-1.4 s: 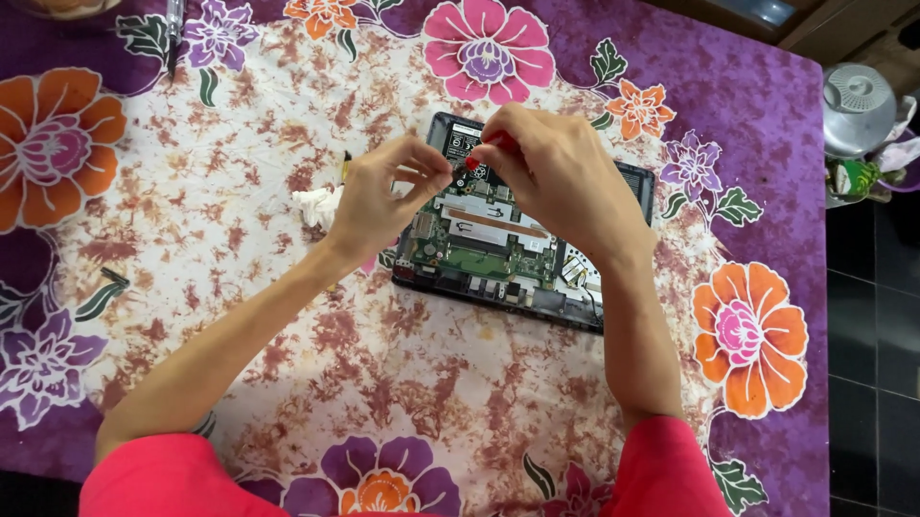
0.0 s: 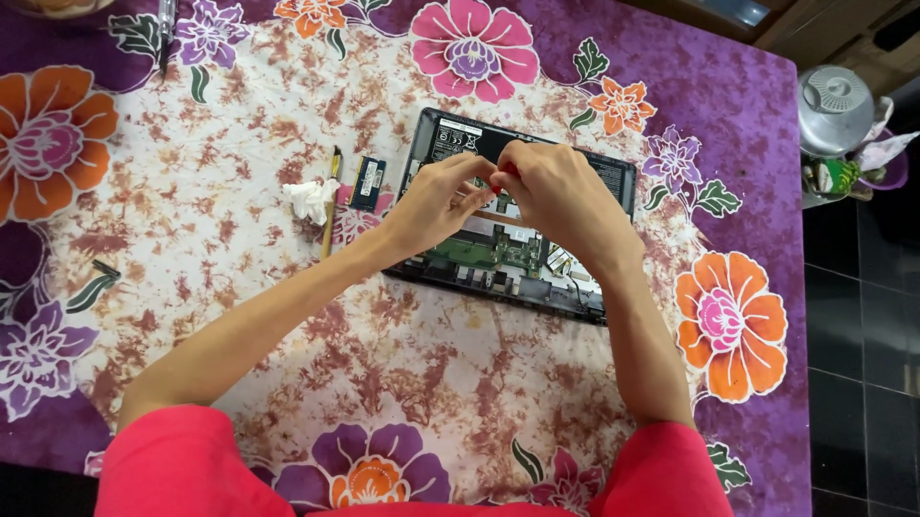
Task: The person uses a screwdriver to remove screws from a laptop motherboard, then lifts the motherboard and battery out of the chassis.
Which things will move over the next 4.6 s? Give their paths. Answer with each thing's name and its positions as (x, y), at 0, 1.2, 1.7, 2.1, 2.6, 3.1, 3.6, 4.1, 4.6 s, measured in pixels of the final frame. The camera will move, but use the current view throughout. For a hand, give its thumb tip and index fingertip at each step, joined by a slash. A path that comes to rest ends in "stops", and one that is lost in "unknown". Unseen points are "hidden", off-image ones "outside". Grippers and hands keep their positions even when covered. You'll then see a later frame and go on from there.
red-handled screwdriver: (499, 184) (500, 165) (515, 177) (516, 177) (519, 181) (513, 170) (504, 177) (503, 168) (500, 169)
left hand: (497, 189)/(503, 189) (513, 192)/(497, 183) (512, 186)/(515, 180) (511, 190)/(521, 173) (514, 195)/(518, 180) (510, 191)/(515, 181) (508, 189)/(505, 181) (503, 179)/(508, 179) (506, 178)/(509, 177)
right hand: (504, 182)/(504, 178) (497, 177)/(513, 176) (518, 179)/(520, 182) (522, 171)/(530, 177) (511, 176)/(527, 181) (508, 171)/(516, 171) (515, 178)/(509, 180) (511, 171)/(505, 173) (501, 174)/(503, 176)

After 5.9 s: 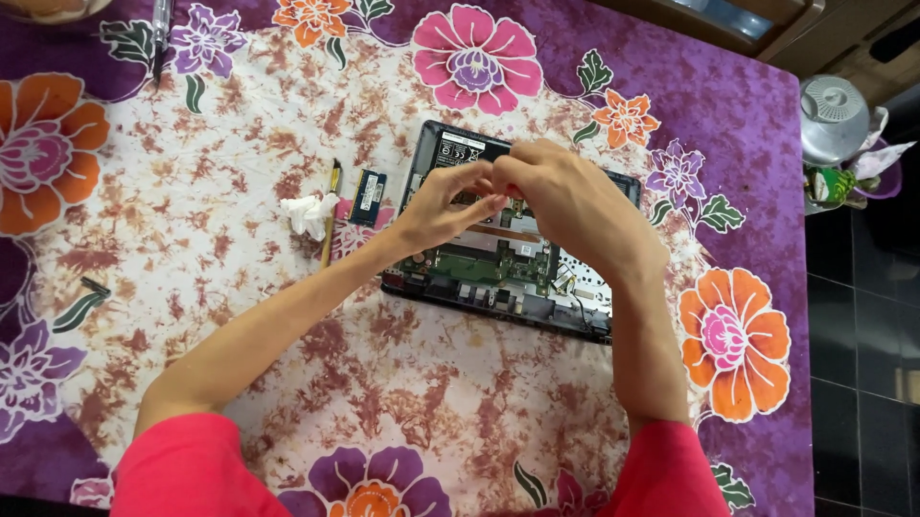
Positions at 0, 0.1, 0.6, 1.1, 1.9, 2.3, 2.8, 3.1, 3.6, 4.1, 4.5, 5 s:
red-handled screwdriver: (512, 191) (509, 188) (513, 181) (502, 191) (507, 195) (507, 194) (510, 190) (507, 188) (527, 167) (533, 167) (533, 169) (549, 164)
left hand: (508, 201)/(511, 192) (511, 201)/(514, 200) (511, 205)/(511, 201) (511, 211)/(507, 201) (502, 202)/(511, 204) (507, 196)/(515, 197) (504, 193)/(518, 185) (497, 186)/(519, 170) (504, 193)/(508, 179) (493, 178)/(506, 156) (499, 175)/(511, 139) (459, 244)/(462, 194)
right hand: (508, 192)/(507, 197) (502, 200)/(500, 190) (497, 200)/(499, 181) (504, 198)/(503, 191) (504, 195)/(511, 204) (508, 193)/(516, 198) (506, 193)/(516, 189) (516, 184)/(521, 184) (541, 154)/(544, 157) (548, 156)/(552, 156) (550, 159)/(552, 157) (564, 152)/(569, 153)

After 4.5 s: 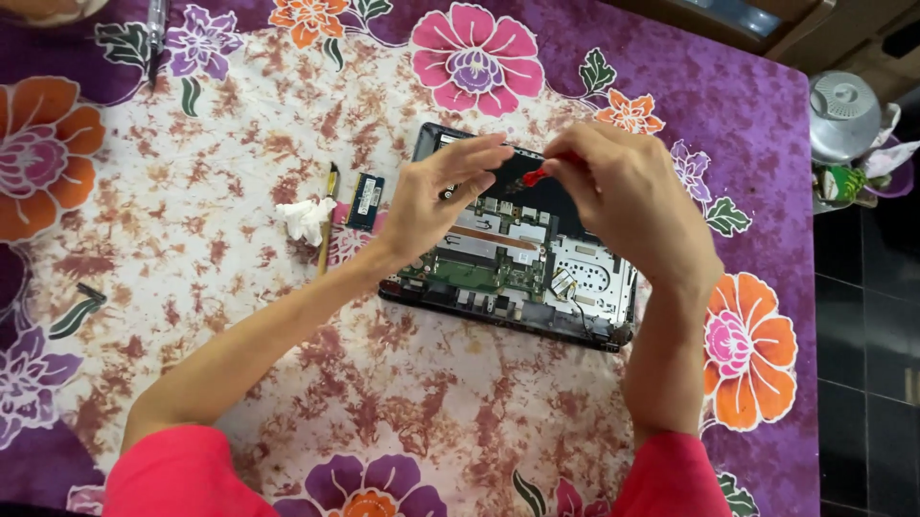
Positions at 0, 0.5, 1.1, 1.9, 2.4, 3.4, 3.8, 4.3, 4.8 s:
red-handled screwdriver: (533, 177) (550, 171) (584, 163) (552, 164) (454, 173) (578, 240) (568, 240) (558, 245) (554, 248)
metal heatsink with copper pipe: (489, 237) (486, 236) (472, 200) (340, 228) (343, 241) (346, 246) stops
green laptop motherboard: (471, 270) (471, 270) (471, 270) (471, 270) (471, 270) (478, 248) (420, 236) (320, 233) (305, 267)
left hand: (499, 181)/(511, 145) (458, 249)/(461, 198) (430, 199)/(429, 186) (319, 242)/(299, 238) (325, 274)/(307, 270) (414, 243)/(413, 208) (371, 202)/(373, 178) (277, 271)/(265, 255) (285, 333)/(229, 305)
right hand: (550, 166)/(552, 164) (565, 160)/(570, 161) (611, 153)/(609, 146) (577, 157)/(573, 152) (490, 167)/(490, 163) (568, 261)/(575, 249) (556, 261)/(557, 247) (549, 268)/(551, 257) (547, 275)/(543, 264)

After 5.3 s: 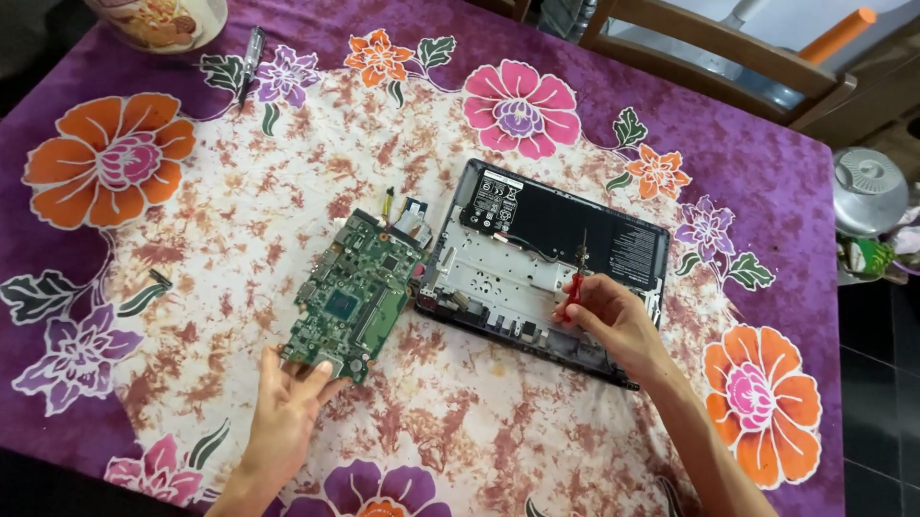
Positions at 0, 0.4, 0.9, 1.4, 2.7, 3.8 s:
red-handled screwdriver: (576, 283) (575, 282) (585, 284) (553, 270) (451, 304) (457, 282)
green laptop motherboard: (352, 297) (338, 223) (394, 173) (394, 176) (415, 176) (415, 176)
left hand: (324, 365)/(270, 343) (313, 290)/(287, 265) (348, 206)/(341, 193) (344, 213)/(321, 172) (435, 341)/(445, 317) (495, 240)/(513, 195)
right hand: (569, 307)/(573, 303) (561, 309)/(560, 293) (574, 308)/(571, 292) (548, 302)/(549, 281) (566, 255)/(573, 232) (575, 267)/(579, 223)

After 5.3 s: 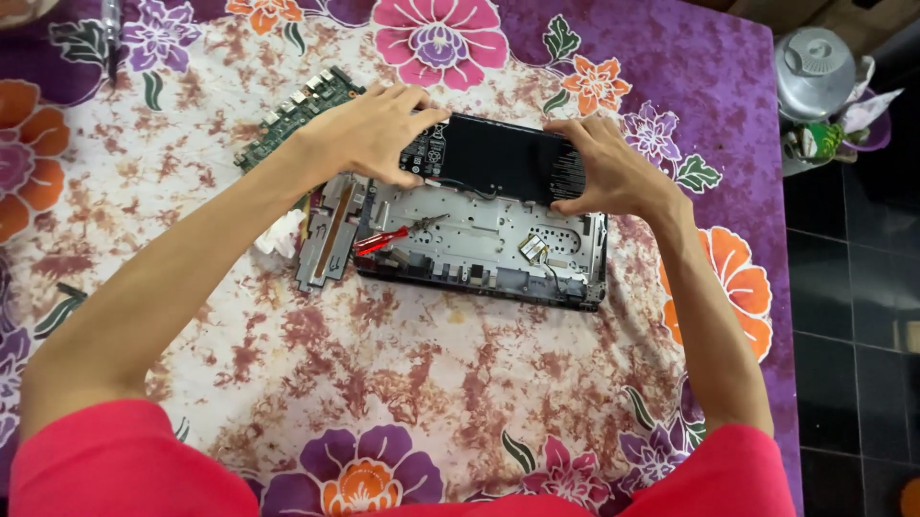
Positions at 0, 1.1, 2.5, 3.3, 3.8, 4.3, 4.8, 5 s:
red-handled screwdriver: (392, 236) (392, 236) (370, 244) (498, 143) (491, 139) (488, 136) stops
black laptop battery: (496, 158) (356, 177) (254, 208) stops
left hand: (418, 187)/(447, 109) (270, 173)/(275, 180) (196, 259)/(208, 261) (262, 234)/(254, 211) (442, 170)/(458, 164) stops
right hand: (554, 213)/(545, 133) (447, 195)/(403, 112) (382, 220)/(362, 220) (484, 146)/(489, 139) (472, 151)/(479, 141) (468, 146)/(474, 141) (464, 142)/(471, 139) (461, 150)/(462, 143)

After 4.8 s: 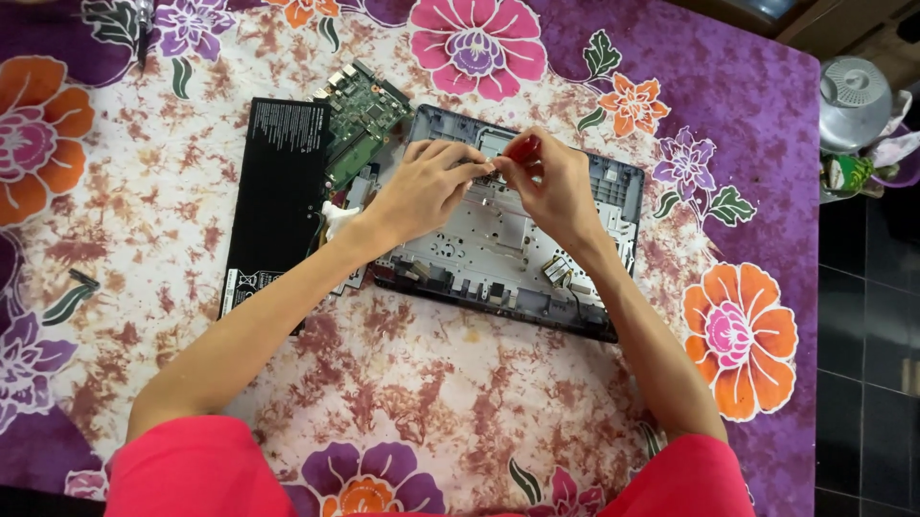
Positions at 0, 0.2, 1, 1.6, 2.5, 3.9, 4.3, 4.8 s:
red-handled screwdriver: (519, 152) (514, 155) (511, 150) (502, 155) (505, 146) (536, 144) (546, 127) (534, 134)
left hand: (473, 182)/(484, 173) (470, 184)/(483, 176) (504, 172)/(513, 96) (518, 160)/(501, 157) (510, 163)/(514, 150) (495, 152)/(513, 145) (507, 164)/(508, 149) (504, 148)/(507, 132)
right hand: (498, 161)/(505, 157) (494, 168)/(496, 161) (500, 178)/(496, 167) (493, 151)/(514, 156) (503, 155)/(507, 160) (550, 131)/(549, 132) (564, 111)/(561, 111) (548, 119)/(547, 121)

